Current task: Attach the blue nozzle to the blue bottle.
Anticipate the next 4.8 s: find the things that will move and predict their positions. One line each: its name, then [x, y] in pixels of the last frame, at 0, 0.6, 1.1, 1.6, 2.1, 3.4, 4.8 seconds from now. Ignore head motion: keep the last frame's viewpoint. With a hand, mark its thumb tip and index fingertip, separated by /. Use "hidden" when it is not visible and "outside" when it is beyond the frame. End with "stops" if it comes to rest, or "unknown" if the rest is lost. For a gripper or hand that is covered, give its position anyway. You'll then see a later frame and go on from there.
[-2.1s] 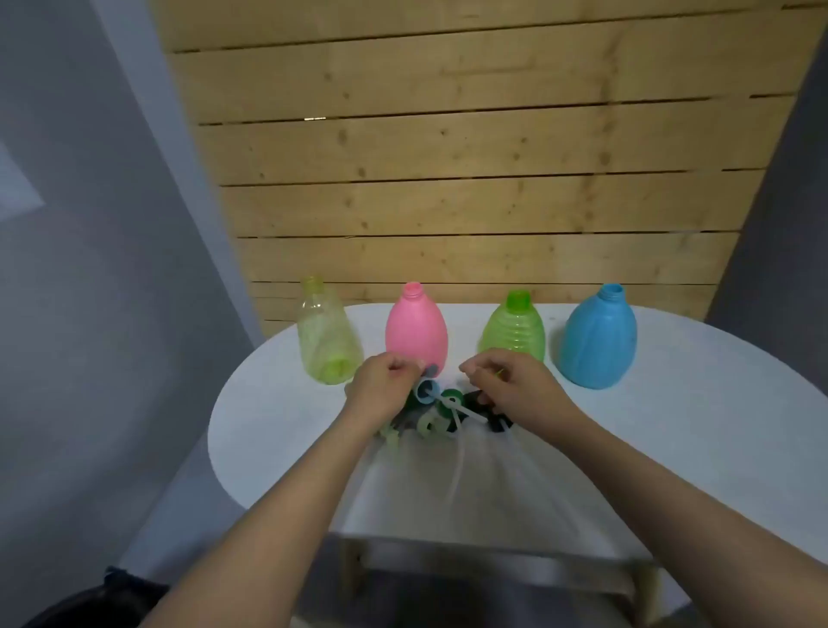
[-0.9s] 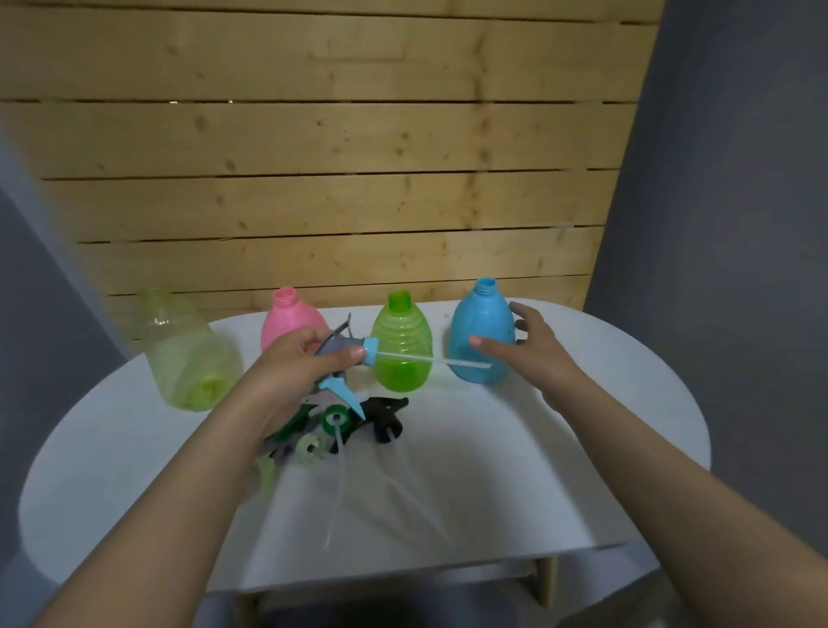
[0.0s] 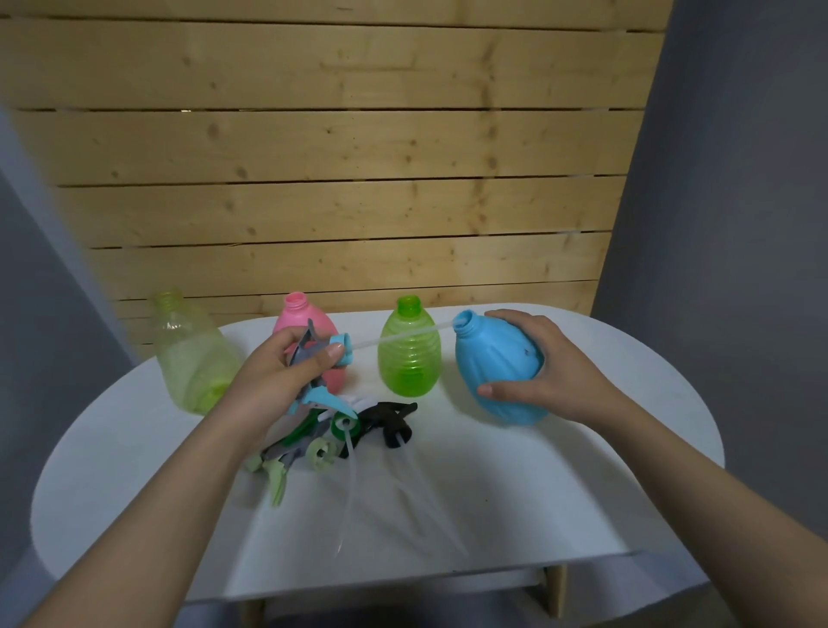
blue bottle: [501, 366] [460, 402] [461, 433] [433, 376] [432, 379] [426, 369] [507, 346]
blue and gray spray nozzle: [314, 364] [347, 383] [345, 407] [317, 393] [316, 396] [311, 388] [505, 272]
left hand: [337, 342]/[335, 335] [385, 383]/[382, 346] [388, 410]/[388, 389] [363, 394]/[355, 364] [366, 405]/[365, 356] [359, 392]/[346, 374] [403, 358]/[413, 357]
right hand: [480, 387]/[486, 313] [445, 432]/[435, 357] [433, 407]/[412, 384] [471, 320]/[436, 356] [472, 331]/[442, 362] [460, 366]/[442, 339] [495, 357]/[518, 316]

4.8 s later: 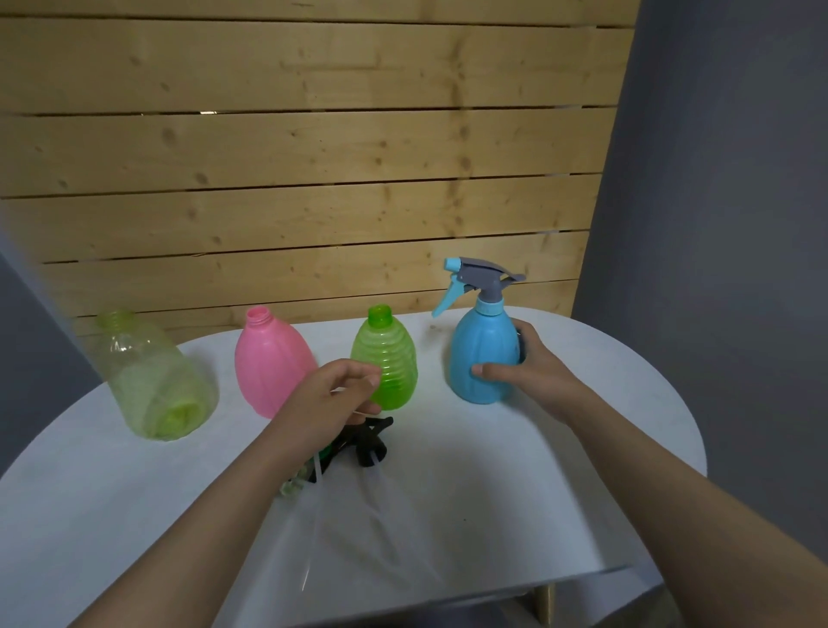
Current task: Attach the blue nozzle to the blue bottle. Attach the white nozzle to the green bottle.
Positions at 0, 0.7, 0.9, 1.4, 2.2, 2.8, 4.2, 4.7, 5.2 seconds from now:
ribbed green bottle: [384, 357] [384, 357] [384, 357] [384, 357] [384, 357] [362, 366] [429, 423] [387, 473] [394, 478]
white and green spray nozzle: [312, 445] [312, 445] [312, 445] [314, 433] [335, 430] [253, 412] [221, 397] [286, 416] [296, 431]
left hand: [373, 373]/[385, 371] [338, 398]/[348, 402] [311, 408]/[320, 419] [312, 411]/[306, 399] [353, 429]/[340, 410] [290, 422]/[275, 387] [260, 376]/[243, 361] [334, 417]/[320, 381] [346, 456]/[347, 417]
right hand: [471, 366]/[495, 322] [462, 392]/[472, 366] [430, 407]/[435, 382] [382, 414]/[386, 400] [393, 377]/[416, 366] [362, 371]/[403, 325] [428, 441]/[427, 350] [392, 462]/[385, 403] [397, 432]/[378, 421]

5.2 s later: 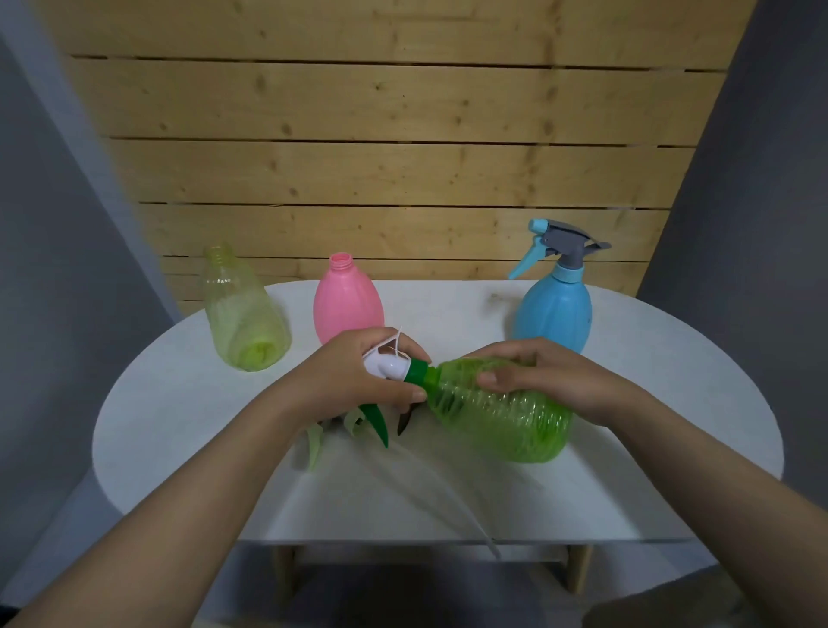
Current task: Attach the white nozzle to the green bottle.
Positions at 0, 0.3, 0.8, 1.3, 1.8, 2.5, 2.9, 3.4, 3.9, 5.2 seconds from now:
ribbed green bottle: [501, 409] [487, 404] [466, 370] [455, 364] [460, 373] [473, 380] [469, 373] [474, 373] [472, 373] [462, 363]
white and green spray nozzle: [384, 368] [375, 372] [355, 365] [343, 361] [344, 370] [360, 380] [355, 378] [362, 380] [360, 376] [355, 369]
left hand: [426, 397]/[428, 363] [415, 389]/[417, 367] [397, 372]/[397, 352] [380, 362]/[382, 344] [393, 385]/[388, 353] [403, 387]/[400, 359] [400, 388]/[393, 358] [406, 389]/[398, 359] [404, 383]/[400, 357] [394, 361]/[381, 356]
right hand: [477, 381]/[454, 371] [472, 366]/[450, 350] [497, 331]/[471, 336] [497, 340]/[472, 332] [498, 328]/[470, 352] [502, 327]/[473, 378] [501, 342]/[475, 352] [505, 335]/[477, 346] [502, 326]/[473, 352] [490, 364]/[479, 334]

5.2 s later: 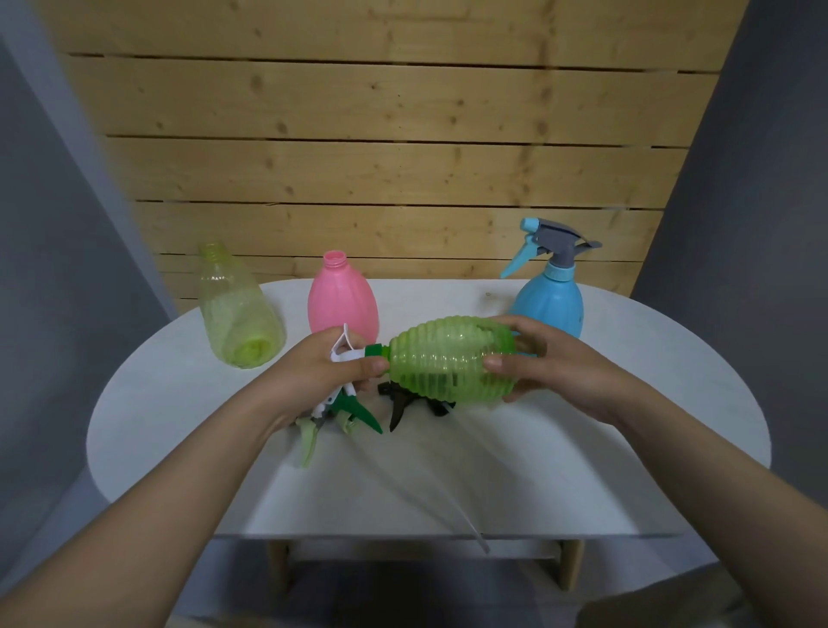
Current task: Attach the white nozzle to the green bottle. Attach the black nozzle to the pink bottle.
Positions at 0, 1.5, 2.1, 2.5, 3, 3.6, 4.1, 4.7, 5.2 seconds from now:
ribbed green bottle: [452, 359] [469, 342] [438, 314] stops
white and green spray nozzle: [347, 365] [406, 252] [434, 241] stops
pink bottle: [342, 299] [342, 299] [342, 299] [342, 299] [342, 299] [342, 299] [325, 309] [315, 319] [310, 323]
black spray nozzle: [409, 400] [409, 400] [409, 400] [415, 379] [429, 387] [346, 369] [156, 355] [171, 356] [155, 362]
left hand: [386, 358]/[374, 353] [377, 296]/[384, 297] [386, 338]/[391, 342] [425, 373]/[428, 365] [425, 398]/[431, 364] [381, 340]/[390, 335] [267, 330]/[271, 326] [261, 331]/[266, 332] [249, 340]/[252, 340]
right hand: [480, 361]/[471, 331] [468, 353]/[471, 332] [434, 336]/[457, 296] [439, 342]/[475, 297] [467, 376]/[464, 378] [423, 329]/[403, 340] [317, 321]/[364, 279] [313, 331]/[347, 282] [294, 335]/[336, 283]

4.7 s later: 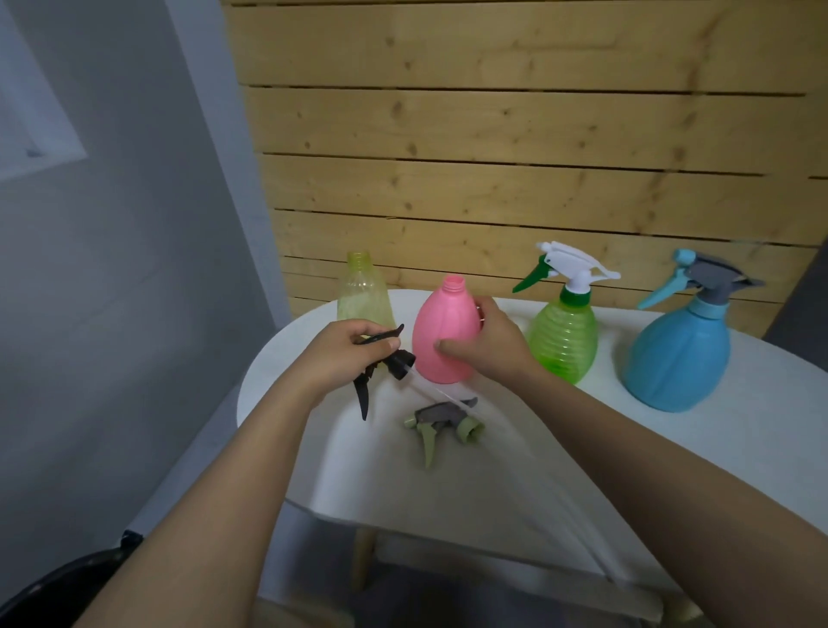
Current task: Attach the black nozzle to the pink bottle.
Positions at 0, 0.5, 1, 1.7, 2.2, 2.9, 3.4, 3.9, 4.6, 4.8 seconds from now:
pink bottle: [446, 331] [442, 335] [583, 376] [690, 418] [672, 456] [674, 496] [612, 386] [603, 394] [607, 394] [590, 378]
black spray nozzle: [379, 355] [367, 359] [397, 356] [450, 336] [497, 357] [505, 421] [473, 388] [460, 392] [464, 393] [448, 383]
left hand: [397, 337]/[397, 338] [386, 344]/[385, 345] [426, 337]/[417, 346] [467, 311]/[465, 320] [522, 346]/[509, 343] [549, 438]/[556, 419] [510, 391]/[508, 367] [502, 398]/[496, 373] [504, 398]/[501, 374] [486, 384]/[484, 367]
right hand: [435, 342]/[465, 298] [419, 343]/[455, 298] [544, 379]/[549, 306] [631, 447]/[614, 356] [609, 459]/[601, 389] [606, 467]/[563, 424] [643, 342]/[596, 366] [626, 380]/[593, 355] [653, 346]/[587, 386] [631, 396]/[600, 340]

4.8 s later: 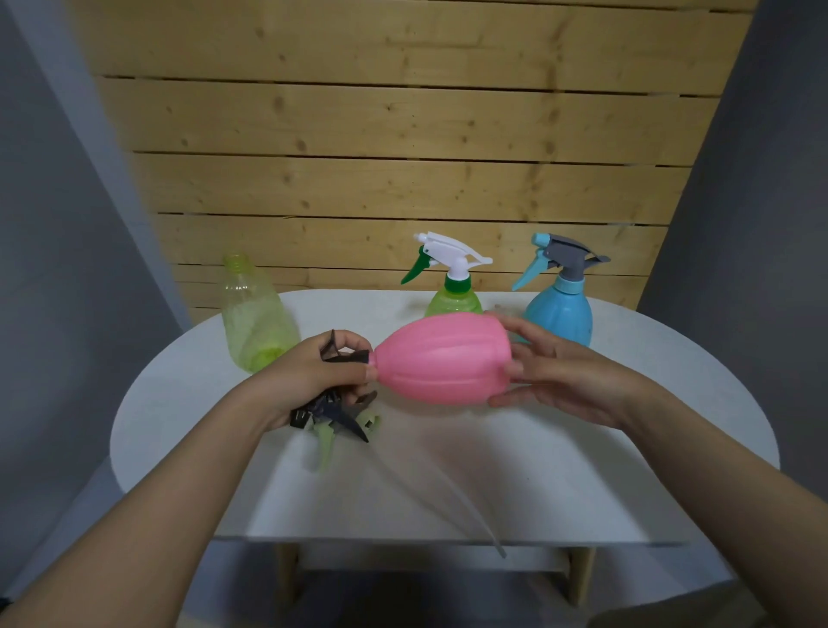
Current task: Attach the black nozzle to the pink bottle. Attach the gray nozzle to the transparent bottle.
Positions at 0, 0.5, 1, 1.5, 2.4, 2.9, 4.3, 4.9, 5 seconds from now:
pink bottle: [442, 359] [456, 376] [447, 374] [446, 372] [446, 360] [449, 367] [361, 322] stops
black spray nozzle: [334, 379] [346, 389] [338, 386] [338, 385] [339, 379] [338, 378] [345, 244] stops
left hand: [373, 376]/[372, 359] [398, 402]/[401, 350] [389, 398]/[391, 353] [384, 391]/[389, 356] [387, 381]/[372, 360] [387, 374]/[376, 358] [378, 340]/[344, 284] [379, 407]/[359, 392] [381, 411]/[366, 402]
right hand: [496, 370]/[474, 322] [507, 321]/[466, 354] [495, 342]/[467, 376] [499, 338]/[464, 373] [489, 356]/[469, 334] [490, 339]/[466, 358] [409, 365]/[413, 350] [409, 379]/[408, 368] [408, 380]/[406, 368]

